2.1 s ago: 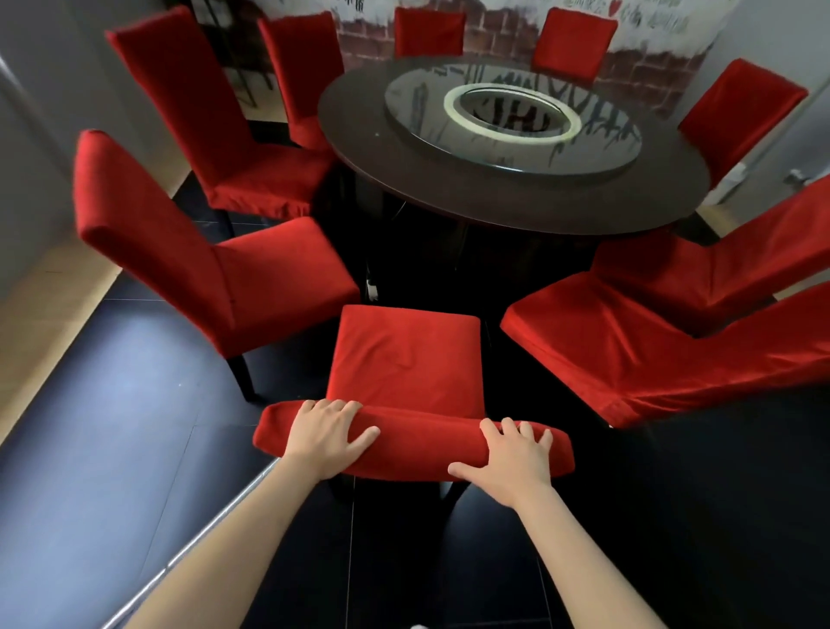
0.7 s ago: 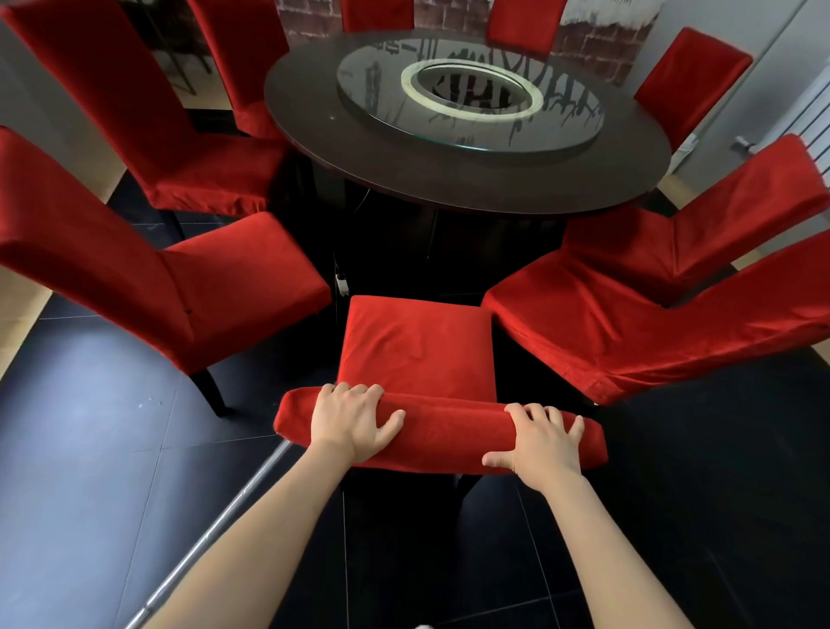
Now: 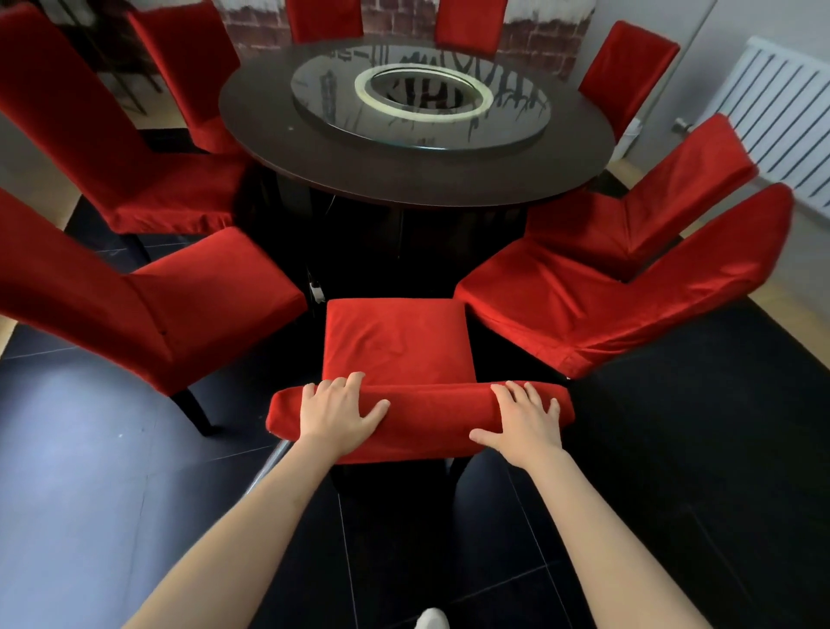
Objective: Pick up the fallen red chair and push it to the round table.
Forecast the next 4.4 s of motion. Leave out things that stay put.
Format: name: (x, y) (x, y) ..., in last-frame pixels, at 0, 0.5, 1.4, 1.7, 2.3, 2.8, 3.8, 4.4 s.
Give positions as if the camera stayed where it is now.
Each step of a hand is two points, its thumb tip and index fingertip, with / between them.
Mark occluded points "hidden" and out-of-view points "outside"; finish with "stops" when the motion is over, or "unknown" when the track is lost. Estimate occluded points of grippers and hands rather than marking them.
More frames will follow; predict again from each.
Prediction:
red dining chair with wrinkled cover: (610, 309) (610, 309) (610, 309) (610, 309) (610, 309) (589, 302) (588, 309) (590, 314)
left hand: (385, 396)/(359, 372) (505, 382)/(479, 348) (752, 284)/(713, 257) (780, 259)/(743, 235) (778, 239)/(735, 221) (771, 236)/(721, 232) (803, 254)/(762, 267) outside/(785, 273)
right hand: (468, 426)/(496, 378) (610, 460)/(648, 412) (804, 342)/outside (818, 311)/outside (805, 261)/(803, 212) (779, 248)/(750, 210) (797, 255)/(782, 233) (821, 260)/(813, 234)

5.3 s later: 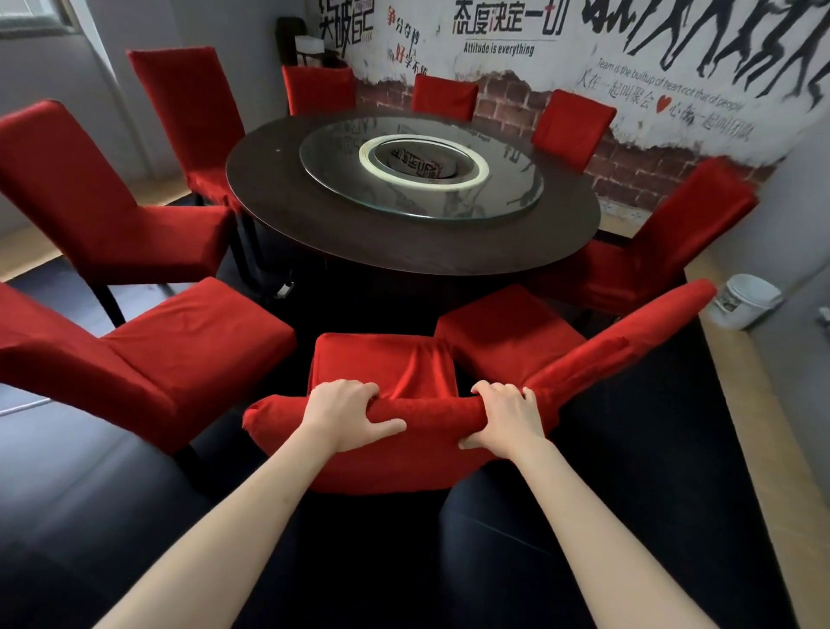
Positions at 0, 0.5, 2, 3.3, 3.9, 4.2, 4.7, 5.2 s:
red dining chair with wrinkled cover: (396, 419) (380, 432) stops
red covered dining chair: (558, 348) (558, 348) (558, 348) (558, 344) (563, 346) (573, 349) (587, 352) (595, 349)
left hand: (406, 417)/(375, 394) (518, 387)/(496, 355) (684, 313)/(650, 298) (678, 332)/(631, 316) (689, 338)/(642, 320) (697, 344)/(650, 324) (714, 352)/(670, 333) (724, 345)/(679, 329)
right hand: (456, 442)/(473, 390) (573, 431)/(604, 367) (729, 326)/(722, 284) (691, 322)/(661, 299) (694, 323)/(676, 308) (705, 326)/(686, 311) (725, 330)/(704, 316) (734, 321)/(709, 308)

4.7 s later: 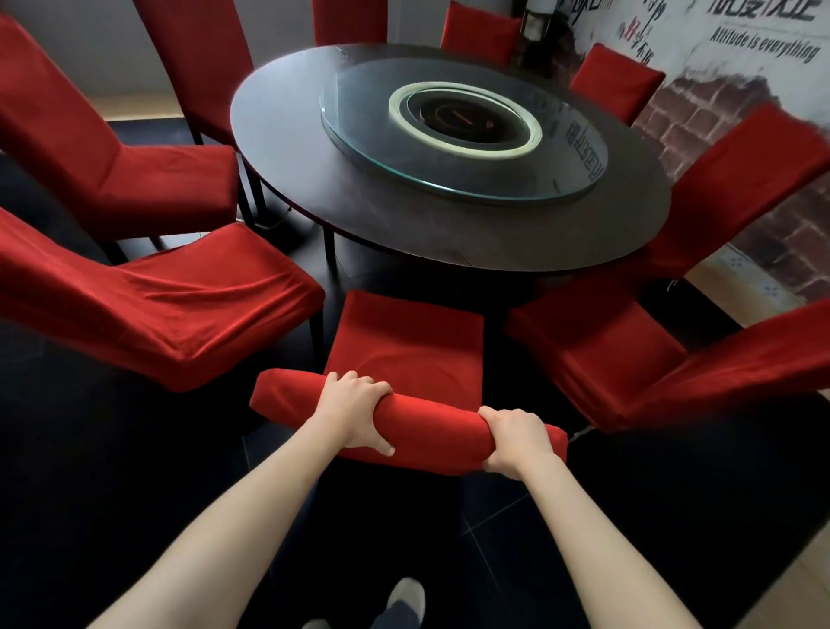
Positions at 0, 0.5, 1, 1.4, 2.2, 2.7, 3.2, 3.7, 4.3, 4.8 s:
red covered dining chair: (409, 389) (423, 394) (436, 396) (437, 397) (430, 410) stops
left hand: (394, 453)/(388, 393) (428, 462)/(413, 401) (460, 468)/(439, 408) (465, 471)/(442, 410) (441, 423)/(423, 363) (344, 403)/(347, 352) (212, 465)/(227, 397) (66, 537)/(97, 448) outside outside
right hand: (484, 458)/(482, 420) (519, 463)/(508, 420) (548, 464)/(533, 419) (555, 466)/(537, 421) (510, 445)/(518, 371) (411, 463)/(446, 383) (299, 534)/(351, 437) (194, 619)/(265, 505) outside/(68, 464) outside

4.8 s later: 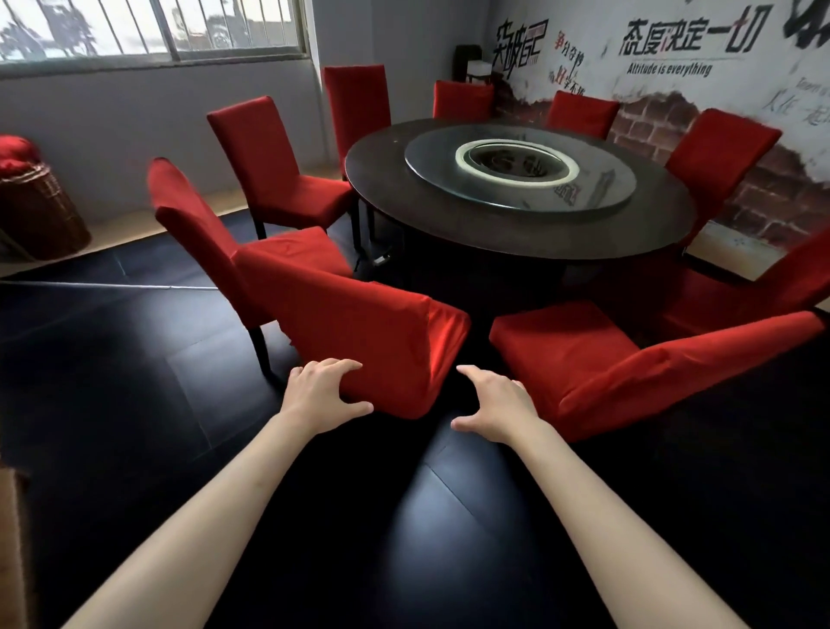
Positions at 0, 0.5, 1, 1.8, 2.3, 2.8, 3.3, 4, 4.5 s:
red dining chair with wrinkled cover: (363, 337) (363, 337) (363, 337) (368, 331) (361, 327) (356, 321) (350, 313) (330, 300) (308, 297)
left hand: (374, 401)/(360, 359) (338, 299)/(328, 272) (325, 268)/(320, 246) (317, 267)/(311, 265) (313, 270)/(308, 269) (311, 269)/(310, 267) (314, 266)/(313, 265) (312, 266)/(312, 258) (304, 264)/(302, 244)
right hand: (452, 420)/(460, 361) (379, 328)/(393, 277) (341, 312)/(367, 264) (345, 301)/(367, 292) (344, 305)/(368, 296) (342, 306)/(366, 297) (345, 303)/(369, 295) (340, 305)/(369, 285) (353, 309)/(387, 275)

